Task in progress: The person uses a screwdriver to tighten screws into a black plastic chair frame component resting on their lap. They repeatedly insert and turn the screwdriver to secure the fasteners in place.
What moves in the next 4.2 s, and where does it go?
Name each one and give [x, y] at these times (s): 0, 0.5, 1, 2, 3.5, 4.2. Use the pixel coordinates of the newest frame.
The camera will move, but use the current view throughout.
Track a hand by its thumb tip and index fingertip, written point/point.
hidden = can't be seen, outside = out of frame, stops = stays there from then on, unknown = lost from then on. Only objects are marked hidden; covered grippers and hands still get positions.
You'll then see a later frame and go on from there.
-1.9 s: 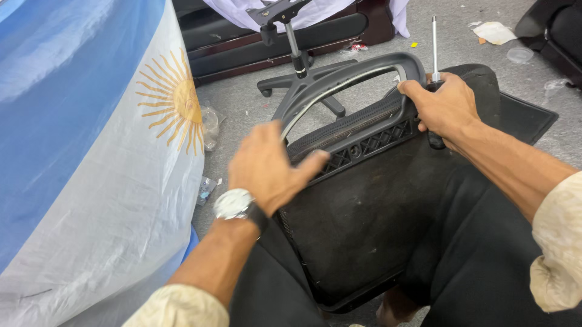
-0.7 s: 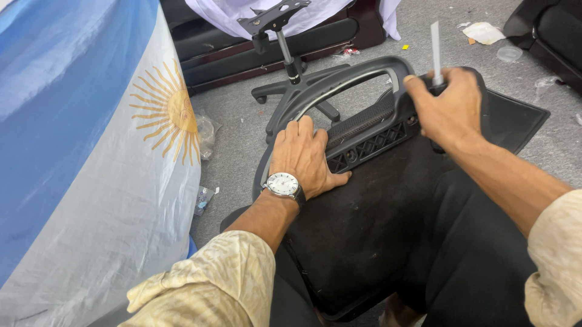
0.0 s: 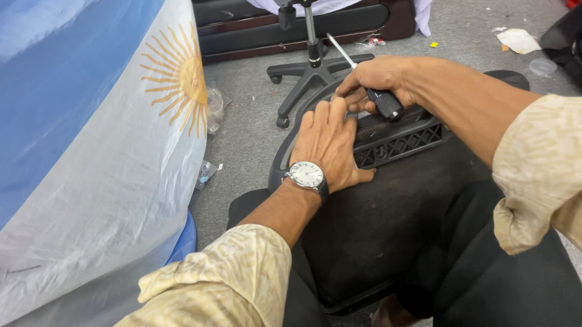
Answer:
black-handled screwdriver: [368, 84] [348, 91] [329, 90] [327, 84] [462, 213] [442, 191]
black chair seat with armrest: [396, 195] [388, 189] [384, 187] [382, 184] [400, 182] [406, 179]
metal screw: hidden hidden hidden hidden [425, 195] [406, 168]
bunch of metal screws: hidden hidden hidden hidden [441, 212] [420, 188]
left hand: [371, 179]/[339, 132] [373, 177]/[343, 118] [371, 176]/[339, 115] [369, 172]/[337, 119] [376, 169]/[339, 130] [362, 171]/[336, 136]
right hand: [342, 87]/[345, 99] [322, 105]/[336, 113] [294, 104]/[317, 120] [296, 99]/[309, 115] [432, 190]/[424, 188] [417, 170]/[402, 163]

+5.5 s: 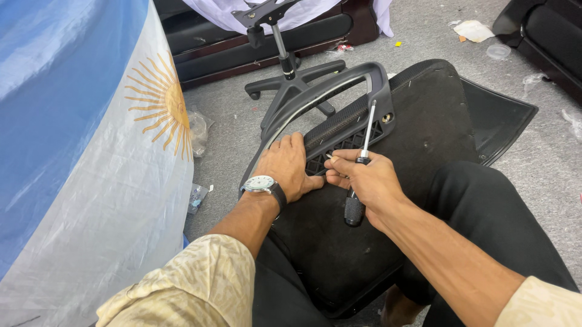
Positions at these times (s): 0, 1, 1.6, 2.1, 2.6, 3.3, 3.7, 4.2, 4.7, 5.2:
black-handled screwdriver: [360, 171] [362, 172] [362, 172] [361, 170] [368, 172] [391, 185] [448, 215] [417, 249] [416, 255] [415, 257]
metal screw: [330, 157] [330, 158] [330, 158] hidden hidden [391, 246] [391, 246] hidden hidden hidden
left hand: [320, 182]/[296, 148] [323, 185]/[298, 150] [325, 186]/[299, 151] [325, 186]/[299, 150] [333, 171]/[299, 129] [337, 168]/[303, 140] [336, 169]/[300, 139] [334, 169]/[301, 139] [333, 170]/[301, 136] [335, 169]/[302, 132]
right hand: [334, 157]/[331, 156] [333, 157]/[331, 165] [332, 161]/[335, 166] [332, 159]/[336, 165] [333, 157]/[346, 165] [371, 165]/[371, 171] [424, 197]/[433, 207] [407, 236]/[408, 239] [412, 239]/[423, 243] [401, 250]/[416, 247]

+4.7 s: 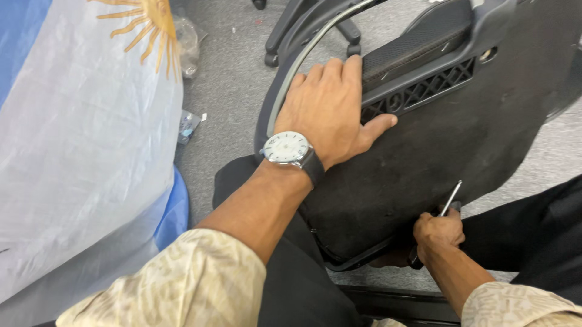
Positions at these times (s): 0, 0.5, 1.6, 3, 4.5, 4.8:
black-handled screwdriver: [435, 224] [437, 228] [474, 195] [429, 129] [419, 140] [417, 147]
black chair seat with armrest: [427, 132] [429, 129] [436, 139] [431, 141] stops
metal screw: hidden hidden [464, 171] [436, 94] [419, 97] [416, 98]
left hand: [389, 120]/[348, 63] [392, 118]/[351, 58] [394, 115]/[350, 53] [360, 136]/[381, 43] [356, 146]/[383, 50] [357, 146]/[383, 49]
right hand: [435, 207]/[445, 213] [424, 219]/[440, 217] [460, 166]/[448, 167] [408, 102]/[396, 98] [396, 100]/[390, 114] [396, 103]/[391, 119]

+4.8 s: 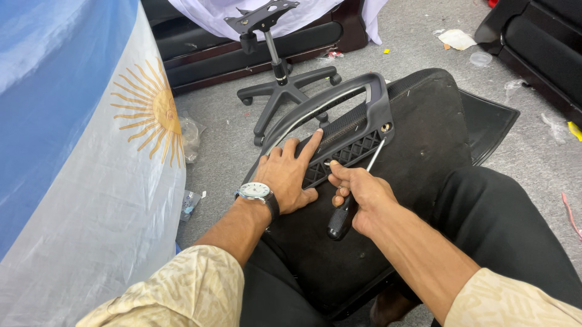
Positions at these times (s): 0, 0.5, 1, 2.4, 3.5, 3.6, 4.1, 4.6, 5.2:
black-handled screwdriver: [356, 193] [357, 192] [362, 185] [351, 179] [356, 187] [356, 190] [357, 193] [366, 205] [389, 235]
left hand: [314, 197]/[318, 130] [310, 201]/[319, 131] [310, 204]/[315, 136] [321, 193]/[310, 133] [327, 183]/[311, 131] [328, 183]/[308, 132] [333, 183]/[309, 138] [332, 180]/[309, 141] [332, 178]/[306, 138]
right hand: [333, 164]/[334, 175] [331, 166]/[335, 178] [328, 168]/[341, 174] [329, 170]/[337, 172] [331, 157]/[345, 188] [330, 158]/[343, 188] [336, 163]/[342, 190] [346, 171]/[349, 195] [385, 203]/[360, 212]

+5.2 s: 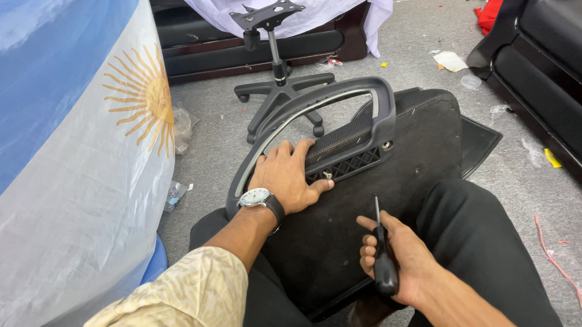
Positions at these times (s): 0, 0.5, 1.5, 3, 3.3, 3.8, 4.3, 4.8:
black-handled screwdriver: [382, 247] [376, 254] [414, 256] [391, 224] [388, 220] stops
right hand: [380, 215]/[355, 222] [376, 225]/[350, 232] [418, 247]/[403, 260] [394, 241]/[403, 224] [393, 238]/[403, 224] [390, 236]/[398, 224] [393, 242]/[407, 231] [388, 235]/[397, 243]

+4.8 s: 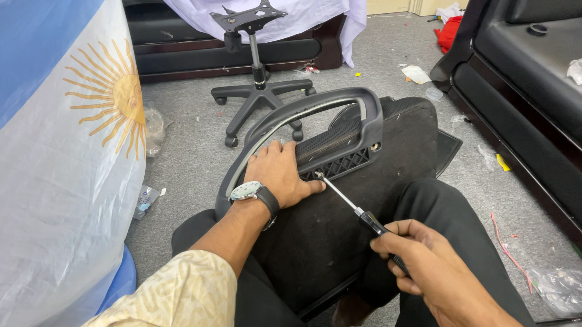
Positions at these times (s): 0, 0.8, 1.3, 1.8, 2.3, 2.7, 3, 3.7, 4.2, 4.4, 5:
black-handled screwdriver: [369, 222] [379, 213] [375, 221] [375, 229] [376, 219] [369, 220] [373, 220] [362, 220] [369, 219] stops
bunch of metal screws: hidden hidden hidden hidden hidden hidden hidden hidden [390, 265] [402, 267] [442, 273]
left hand: [324, 189]/[289, 146] [326, 186]/[290, 140] [324, 194]/[339, 169] [329, 182]/[330, 178] [327, 180]/[330, 177] [328, 183]/[330, 176] [330, 184]/[331, 177] [331, 193]/[331, 180] [330, 187]/[329, 174] stops
right hand: [374, 235]/[382, 243] [388, 230]/[397, 228] [393, 218]/[388, 245] [393, 220]/[374, 249] [404, 224]/[394, 247] [391, 219]/[385, 254] [401, 236]/[386, 240] [397, 273]/[371, 237] [405, 201]/[384, 247] [412, 202]/[379, 244] [430, 240]/[407, 240]

